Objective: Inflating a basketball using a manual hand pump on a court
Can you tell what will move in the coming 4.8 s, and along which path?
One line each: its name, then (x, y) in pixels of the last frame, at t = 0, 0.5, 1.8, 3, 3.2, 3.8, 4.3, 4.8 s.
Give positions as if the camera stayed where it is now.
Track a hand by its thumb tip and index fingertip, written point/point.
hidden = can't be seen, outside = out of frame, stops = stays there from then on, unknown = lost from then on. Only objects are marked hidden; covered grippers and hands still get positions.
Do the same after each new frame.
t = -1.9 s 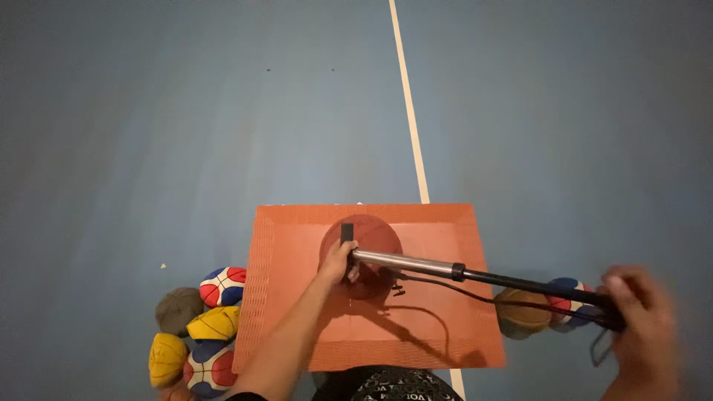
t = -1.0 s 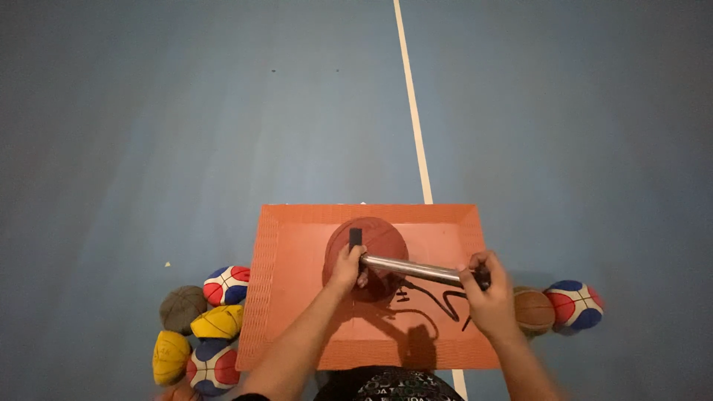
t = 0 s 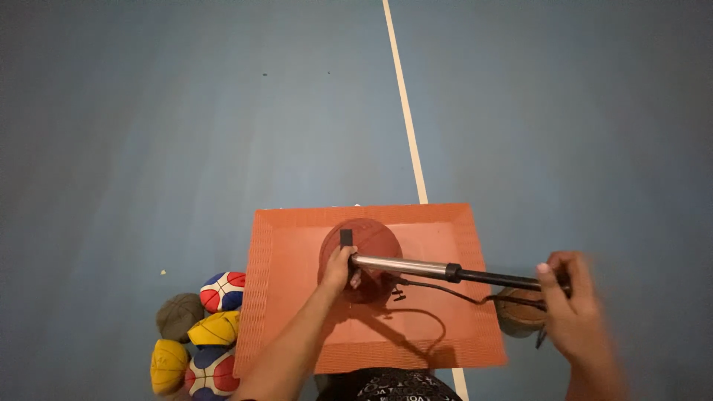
silver and black hand pump: (446, 272) (421, 269) (441, 272) (448, 280) (451, 277) (423, 274) (431, 279) (448, 278)
right hand: (546, 268)/(545, 268) (477, 260)/(479, 258) (530, 264)/(527, 264) (607, 283)/(607, 286) (575, 279)/(573, 279) (478, 267)/(480, 272) (491, 276)/(495, 279) (568, 278)/(570, 277)

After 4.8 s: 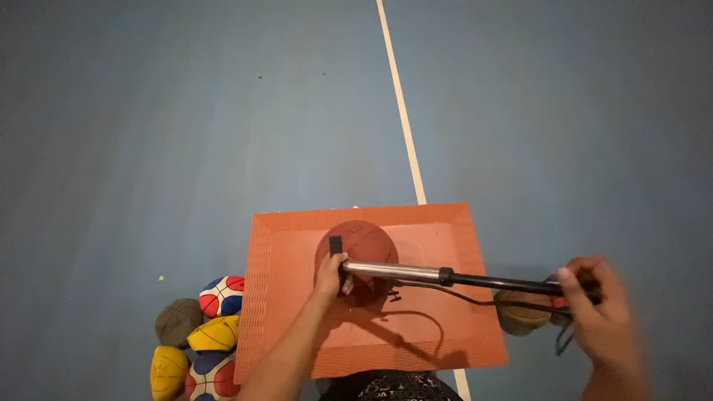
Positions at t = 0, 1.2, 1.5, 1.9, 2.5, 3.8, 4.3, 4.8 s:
silver and black hand pump: (444, 276) (438, 275) (440, 274) (436, 274) (412, 273) (417, 275) (425, 278) (442, 278)
right hand: (564, 275)/(565, 273) (522, 268)/(523, 268) (577, 273)/(576, 270) (517, 266)/(518, 268) (459, 266)/(461, 267) (472, 265)/(474, 267) (489, 271)/(494, 274) (557, 274)/(560, 277)

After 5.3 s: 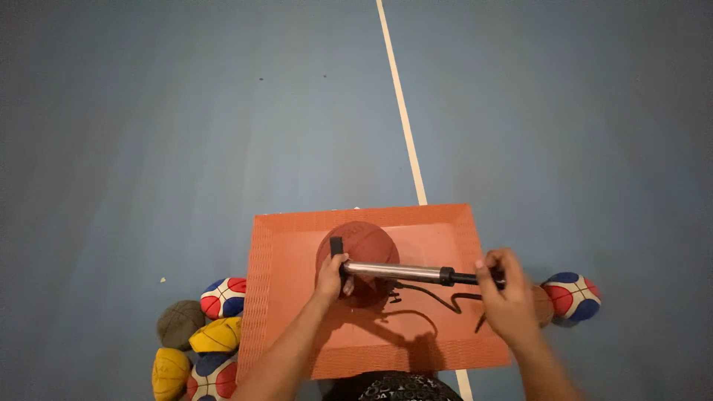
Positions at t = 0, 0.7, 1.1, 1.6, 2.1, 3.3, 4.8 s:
silver and black hand pump: (419, 273) (430, 270) (442, 271) (423, 279) (422, 274) (415, 283) (421, 281)
right hand: (479, 265)/(485, 265) (513, 263)/(523, 267) (543, 268)/(555, 272) (456, 291)/(472, 269) (465, 270)/(477, 263) (447, 297)/(453, 275) (454, 300)/(461, 273)

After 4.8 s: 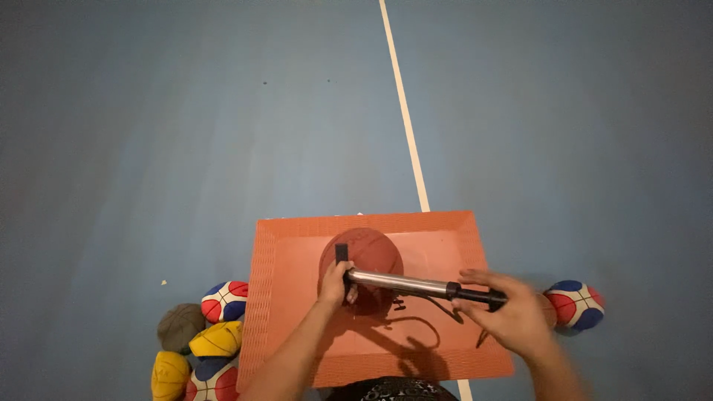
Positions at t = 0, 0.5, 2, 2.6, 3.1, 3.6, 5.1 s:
silver and black hand pump: (422, 286) (418, 285) (405, 283) (447, 287) (430, 287) (409, 284) (477, 253)
left hand: (346, 263)/(350, 268) (352, 262)/(356, 269) (345, 262)/(352, 270) (340, 260)/(346, 269) (343, 261)/(349, 269) (350, 262)/(355, 269) (375, 267)/(352, 234)
right hand: (456, 308)/(463, 279) (454, 292)/(453, 275) (435, 282)/(442, 272) (583, 292)/(586, 271) (482, 292)/(483, 275) (438, 299)/(442, 283) (546, 285)/(548, 283)

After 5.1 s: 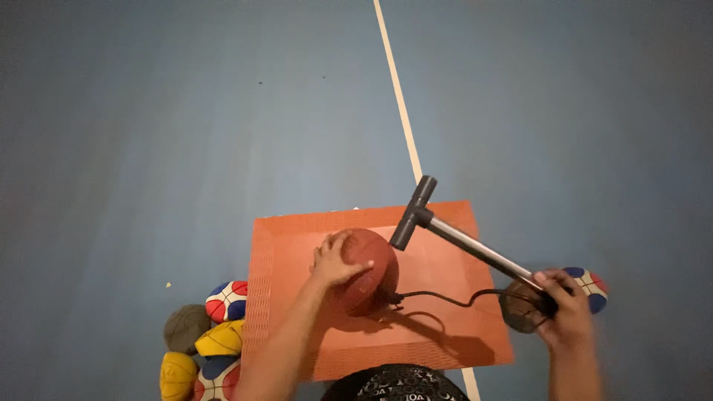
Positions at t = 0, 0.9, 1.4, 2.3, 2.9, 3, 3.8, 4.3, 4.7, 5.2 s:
silver and black hand pump: (474, 246) (471, 252) (436, 279) (465, 272) (421, 269) (425, 268) (453, 269) (421, 269) (448, 273) (456, 272)
left hand: (373, 265)/(349, 233) (366, 251)/(342, 230) (374, 250)/(378, 257) (367, 253)/(371, 259) (354, 253)/(358, 259) (348, 253)/(353, 262) (352, 252)/(357, 257) (356, 253)/(361, 259) (357, 255)/(361, 262) (348, 254)/(353, 261)
right hand: (545, 275)/(547, 273) (537, 278)/(541, 276) (479, 291)/(485, 287) (543, 269)/(545, 250) (463, 261)/(462, 252) (479, 260)/(475, 253) (539, 256)/(532, 253) (462, 256)/(464, 257) (518, 257)/(517, 265) (573, 259)/(570, 266)

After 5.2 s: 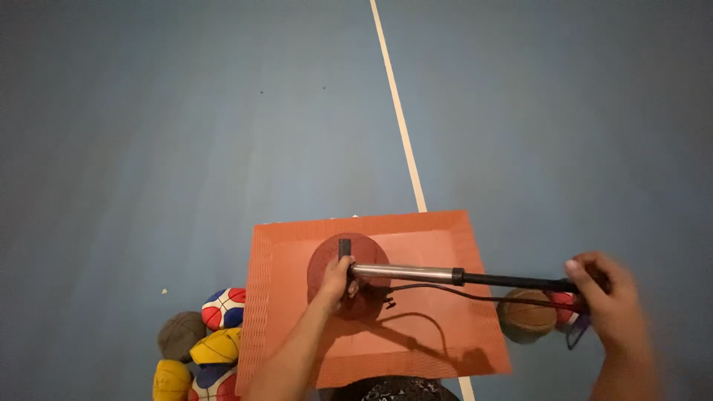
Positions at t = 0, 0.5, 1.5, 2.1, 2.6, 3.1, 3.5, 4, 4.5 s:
silver and black hand pump: (457, 276) (442, 274) (458, 284) (442, 275) (414, 278) (452, 284) (453, 280) (418, 280) (435, 279)
right hand: (571, 265)/(568, 272) (510, 263)/(514, 272) (624, 271)/(621, 272) (515, 258)/(518, 273) (455, 269)/(462, 277) (594, 270)/(590, 270) (552, 263)/(553, 264) (463, 266)/(472, 273) (506, 267)/(509, 274)

